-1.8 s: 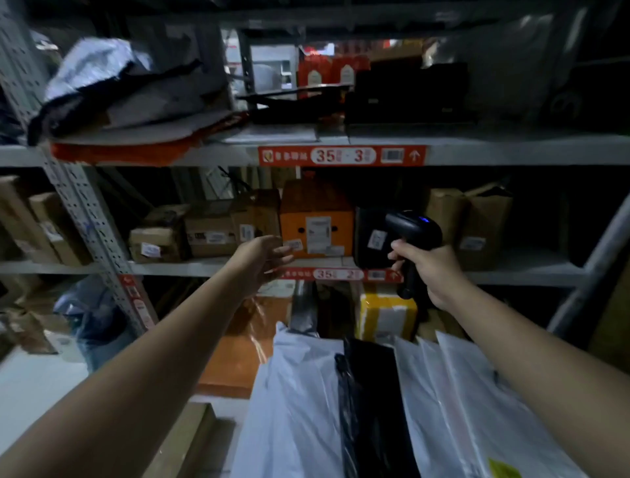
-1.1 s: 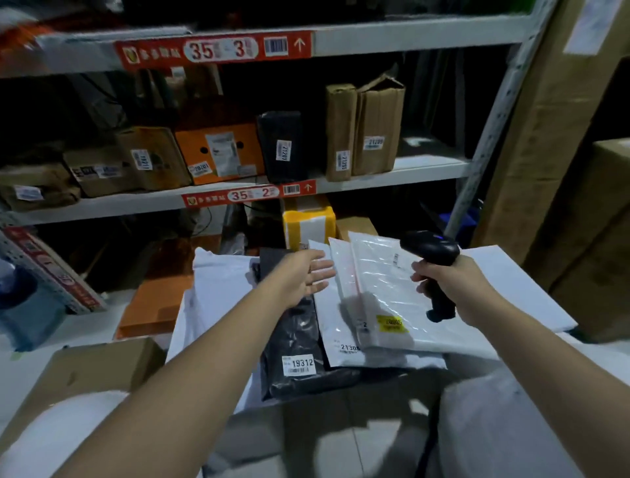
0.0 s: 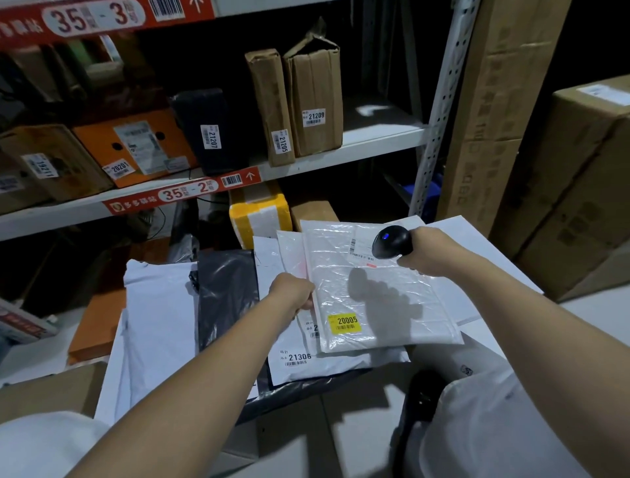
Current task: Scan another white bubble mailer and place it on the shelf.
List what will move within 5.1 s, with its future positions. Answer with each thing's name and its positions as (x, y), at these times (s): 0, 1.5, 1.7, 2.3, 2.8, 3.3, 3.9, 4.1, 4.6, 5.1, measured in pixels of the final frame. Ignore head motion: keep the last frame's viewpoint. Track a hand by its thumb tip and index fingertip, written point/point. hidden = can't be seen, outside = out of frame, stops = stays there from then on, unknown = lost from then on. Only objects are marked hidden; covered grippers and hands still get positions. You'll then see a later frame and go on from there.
black handheld barcode scanner: (396, 243) (408, 252) (410, 252) (411, 247) (415, 249) (416, 246) (374, 237) (351, 248) (333, 198) (307, 210)
white bubble mailer with yellow sticker: (372, 286) (373, 286) (374, 286) (374, 286) (374, 287) (374, 288) (302, 262) (259, 255) (216, 286) (192, 238)
left hand: (306, 291)/(307, 294) (312, 293)/(312, 295) (312, 295)/(312, 296) (313, 296)/(311, 299) (313, 296)/(311, 297) (332, 292)/(316, 298) (250, 254)/(243, 255) (200, 252)/(189, 253) (122, 253)/(95, 257) (75, 223)/(49, 228)
right hand: (407, 260)/(412, 260) (395, 257)/(401, 262) (392, 252)/(397, 255) (389, 245)/(392, 248) (393, 247)/(394, 249) (395, 242)/(399, 243) (358, 244)/(361, 244) (335, 256)/(339, 256) (316, 206)/(323, 204) (284, 214)/(287, 205)

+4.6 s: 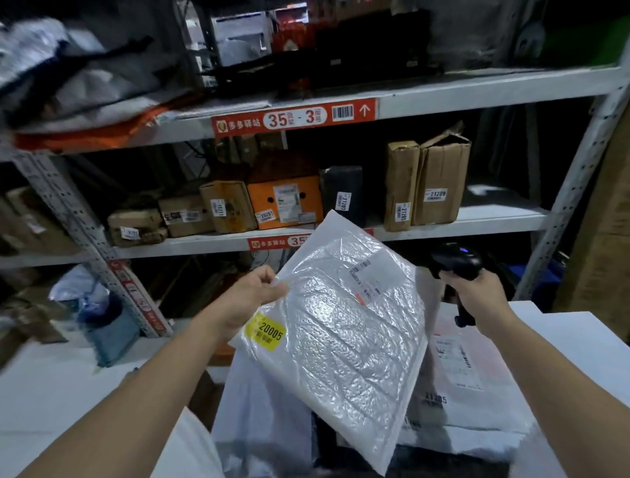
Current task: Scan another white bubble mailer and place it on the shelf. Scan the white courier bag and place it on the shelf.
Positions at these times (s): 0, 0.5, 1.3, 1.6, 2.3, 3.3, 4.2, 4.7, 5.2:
black handheld barcode scanner: (461, 272) (442, 280) (407, 147) (358, 95) (301, 63) (369, 115) (518, 354) (543, 361) (523, 351)
white bubble mailer with yellow sticker: (345, 330) (335, 284) (300, 122) (265, 93) (248, 83) (248, 96) stops
white mailer with pink tint (21305): (461, 370) (461, 370) (461, 370) (461, 370) (461, 370) (461, 370) (461, 370) (461, 370) (479, 364)
left hand: (291, 287)/(276, 287) (270, 260)/(257, 261) (229, 124)/(220, 127) (202, 97)/(202, 97) (208, 97)/(205, 91) (214, 141)/(217, 137) (378, 324)/(379, 324) (381, 363)/(394, 372) (406, 366)/(399, 371)
right hand: (443, 276)/(448, 276) (421, 280)/(422, 272) (376, 162)/(379, 148) (326, 120)/(332, 117) (292, 81)/(296, 78) (349, 125)/(353, 129) (499, 362)/(505, 371) (551, 383)/(564, 394) (539, 374)/(550, 380)

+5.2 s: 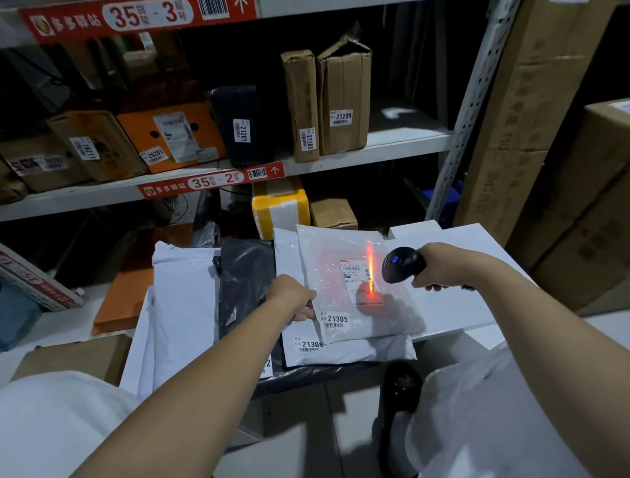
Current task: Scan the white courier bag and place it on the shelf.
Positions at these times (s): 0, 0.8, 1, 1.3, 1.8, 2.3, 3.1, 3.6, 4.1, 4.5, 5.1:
black handheld barcode scanner: (408, 265) (404, 261) (398, 263) (394, 261) (388, 256) (391, 245) (334, 228) (304, 115) outside outside outside
white mailer with pink tint (21305): (354, 283) (351, 286) (349, 289) (348, 290) (352, 288) (339, 274) (245, 191) (203, 79) outside outside outside
left hand: (312, 296)/(306, 301) (311, 298)/(312, 305) (309, 304)/(311, 313) (309, 305)/(311, 313) (328, 296)/(318, 300) (309, 276)/(312, 267) (198, 195)/(209, 185) (140, 72)/(152, 73) outside outside outside
right hand: (420, 283)/(428, 286) (399, 276)/(410, 284) (387, 275)/(389, 277) (379, 271)/(383, 273) (373, 262)/(379, 264) (376, 252)/(378, 253) (314, 232)/(319, 227) (271, 134)/(279, 116) outside outside outside

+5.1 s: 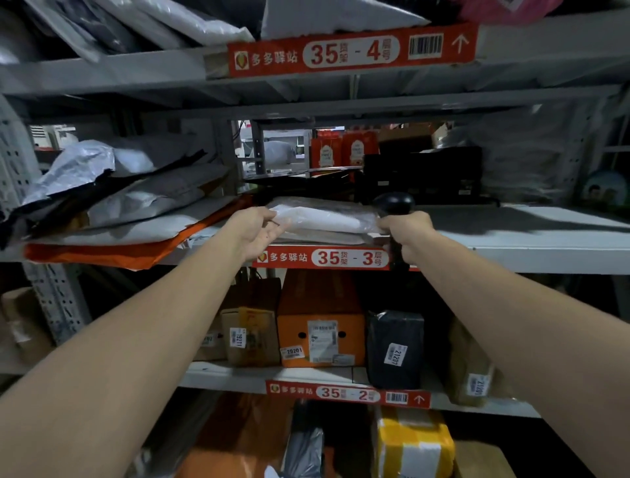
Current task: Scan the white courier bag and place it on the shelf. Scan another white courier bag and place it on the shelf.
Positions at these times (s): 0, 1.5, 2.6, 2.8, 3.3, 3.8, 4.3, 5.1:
black handheld barcode scanner: (396, 215) outside outside outside outside outside outside (507, 202)
white courier bag (21306): hidden hidden outside outside outside outside outside (394, 250)
left hand: (276, 216)/(272, 213) outside outside outside outside outside outside/(358, 454) (315, 218)/(328, 193)
right hand: (376, 225)/(385, 227) outside outside outside outside outside outside (472, 225)/(481, 211)

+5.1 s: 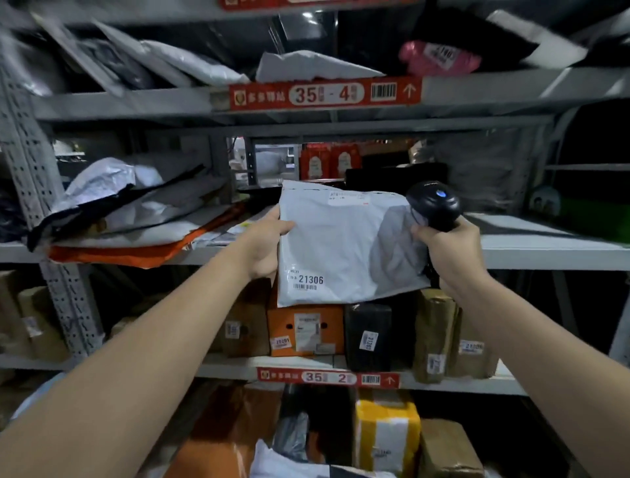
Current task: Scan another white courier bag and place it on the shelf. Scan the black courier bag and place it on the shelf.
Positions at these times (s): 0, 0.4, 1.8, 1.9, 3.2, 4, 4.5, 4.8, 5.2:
black handheld barcode scanner: (434, 212) (426, 223) (378, 232) (385, 238) outside outside outside outside outside
white courier bag (21306): (349, 244) (352, 245) (326, 219) stops
left hand: (298, 224)/(308, 204) (301, 237)/(313, 243) (297, 233)/(305, 232) (295, 242)/(304, 241) outside outside outside outside outside
right hand: (411, 228)/(418, 218) (407, 236)/(415, 232) (369, 249)/(371, 243) (375, 254)/(377, 249) outside outside outside outside outside

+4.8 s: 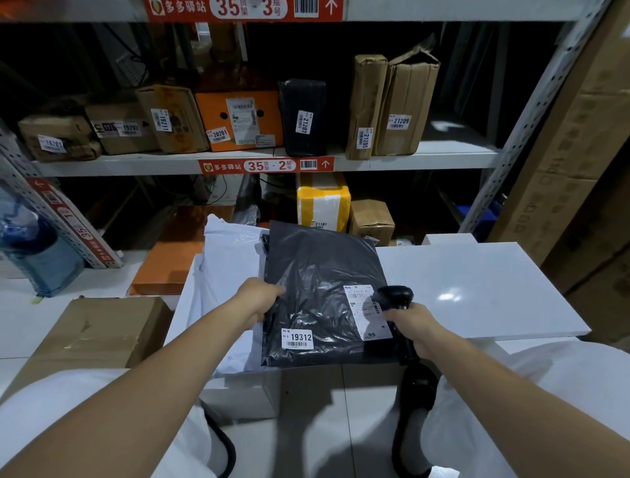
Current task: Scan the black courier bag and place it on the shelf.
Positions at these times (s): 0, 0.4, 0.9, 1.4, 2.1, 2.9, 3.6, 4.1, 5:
black handheld barcode scanner: (398, 309) (397, 307) (396, 289) (402, 223) outside outside outside outside (359, 249)
black courier bag (19312): (327, 296) (326, 294) (329, 286) (329, 215) (339, 2) outside outside outside outside
left hand: (284, 289)/(277, 297) (301, 294)/(283, 291) (296, 284)/(302, 274) (288, 219)/(297, 211) (283, 15)/outside outside outside outside (248, 243)/(247, 235)
right hand: (385, 319)/(384, 317) (386, 319)/(388, 316) (391, 309)/(388, 306) (392, 236)/(393, 241) (428, 27)/(427, 21) outside outside outside (343, 250)/(349, 260)

